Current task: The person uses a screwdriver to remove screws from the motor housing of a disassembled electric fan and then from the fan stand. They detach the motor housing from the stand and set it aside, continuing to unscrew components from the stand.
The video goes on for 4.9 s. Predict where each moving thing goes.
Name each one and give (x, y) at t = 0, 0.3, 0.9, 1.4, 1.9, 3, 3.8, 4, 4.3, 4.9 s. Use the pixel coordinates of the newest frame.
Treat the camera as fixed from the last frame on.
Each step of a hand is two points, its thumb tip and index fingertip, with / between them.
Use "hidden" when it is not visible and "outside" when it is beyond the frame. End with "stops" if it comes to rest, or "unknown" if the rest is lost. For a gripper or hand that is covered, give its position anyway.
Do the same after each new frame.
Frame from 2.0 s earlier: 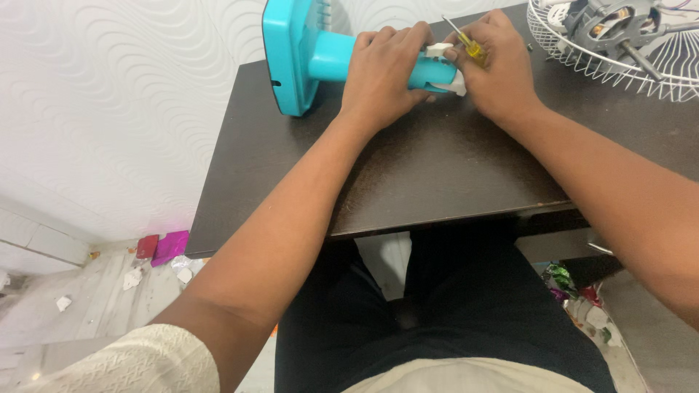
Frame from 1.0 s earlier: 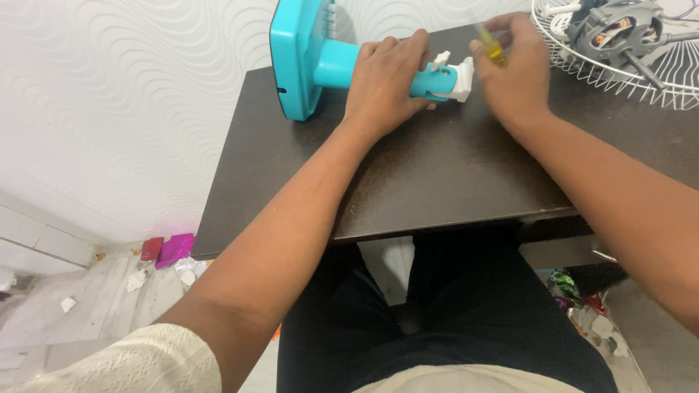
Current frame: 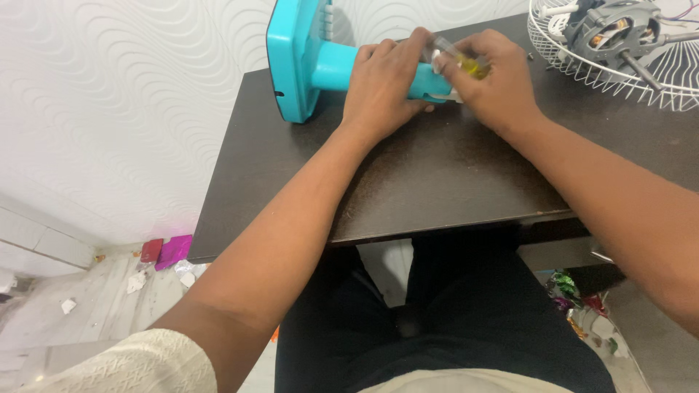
yellow-handled screwdriver: (465, 62) (472, 56) (475, 51) (472, 53) (471, 56) (468, 55) (466, 60) (462, 64) (454, 68) (461, 67)
left hand: (429, 106)/(429, 46) (430, 106)/(424, 58) (428, 106)/(422, 57) (426, 108)/(419, 56) (429, 106)/(423, 54) (435, 68)/(427, 56) (438, 76)/(424, 58) (437, 83)/(429, 48) (440, 88)/(440, 28) (439, 82)/(443, 18)
right hand: (443, 68)/(458, 55) (451, 62)/(466, 51) (451, 58)/(465, 54) (448, 60)/(459, 50) (448, 67)/(456, 55) (444, 56)/(448, 72) (440, 62)/(442, 60) (435, 70)/(436, 57) (435, 80)/(440, 68) (441, 70)/(446, 65)

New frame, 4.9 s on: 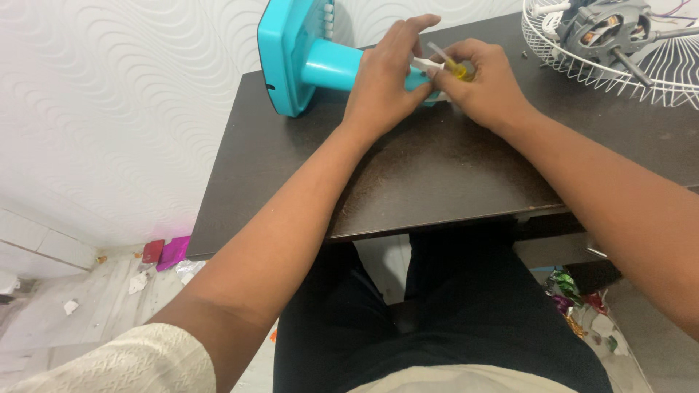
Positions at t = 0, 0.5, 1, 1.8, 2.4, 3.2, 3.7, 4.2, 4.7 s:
yellow-handled screwdriver: (454, 67) (456, 58) (458, 52) (454, 54) (453, 55) (456, 53) (461, 52) (446, 59) (479, 34)
white wing knob bolt: (427, 66) (426, 66) (426, 67) (430, 65) (428, 63) (428, 66) (429, 61) (423, 63) (446, 36)
left hand: (432, 81)/(435, 18) (438, 75)/(429, 24) (436, 81)/(432, 28) (424, 73)/(427, 35) (428, 81)/(429, 34) (432, 86)/(426, 27) (425, 65)/(421, 21) (404, 52)/(411, 13) (414, 67)/(419, 39)
right hand: (434, 69)/(439, 64) (436, 67)/(441, 61) (440, 66)/(441, 61) (439, 65)/(439, 63) (437, 65)/(438, 62) (439, 63)/(443, 63) (442, 67)/(447, 62) (430, 73)/(436, 63) (462, 39)/(455, 34)

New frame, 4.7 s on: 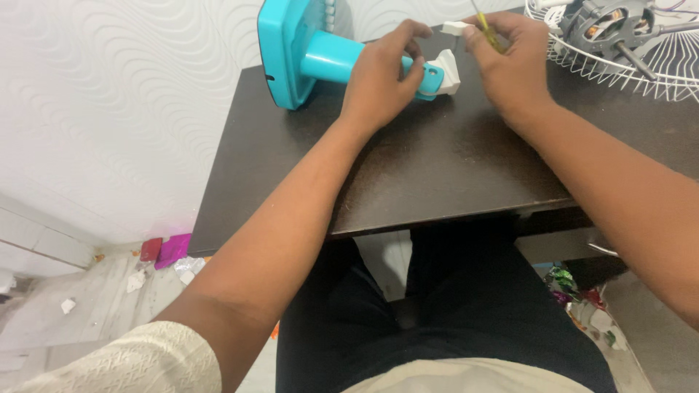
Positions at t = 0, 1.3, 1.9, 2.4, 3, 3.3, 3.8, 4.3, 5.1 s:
turquoise fan stand: (331, 58) (333, 56) (326, 41) (308, 31) (321, 16) (333, 15) (322, 28) (319, 34) (309, 19)
yellow-handled screwdriver: (487, 28) outside (475, 44) (470, 40) (481, 40) (474, 44) (465, 56) (458, 65) (447, 71)
white wing knob bolt: (454, 29) (685, 83) stops
left hand: (421, 61)/(427, 32) (423, 103)/(418, 43) (420, 82)/(413, 27) (438, 52)/(402, 11) (442, 41)/(410, 20) (415, 80)/(434, 17) (393, 68)/(410, 23) (395, 71)/(408, 26) (397, 80)/(406, 43)
right hand: (470, 33)/(463, 28) outside (447, 85)/(444, 47) (445, 72)/(441, 61) (459, 55)/(459, 66) (458, 54)/(461, 72) (464, 57)/(463, 49) (455, 66)/(449, 58) (442, 80)/(437, 67)

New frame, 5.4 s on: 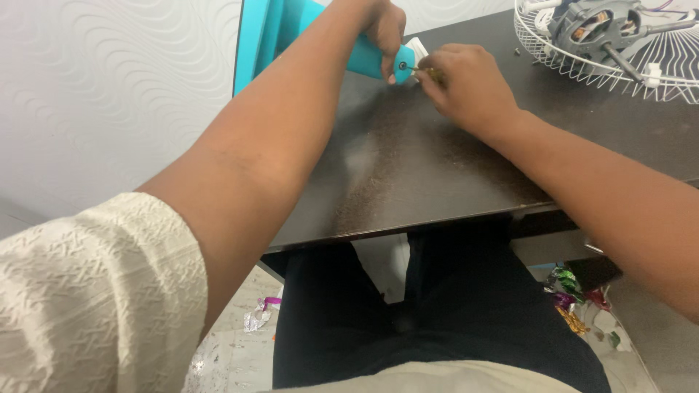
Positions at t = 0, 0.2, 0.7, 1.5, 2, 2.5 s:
turquoise fan stand: (299, 22) (300, 22) (306, 19) (309, 14) (311, 11) hidden
yellow-handled screwdriver: (429, 72) (421, 77) (419, 71) (417, 70) (422, 63) (416, 56)
right hand: (419, 77)/(423, 69) (421, 83)/(417, 71) (420, 76)/(430, 73) (428, 80)/(423, 73) (425, 65)/(434, 65) (418, 53)/(433, 57)

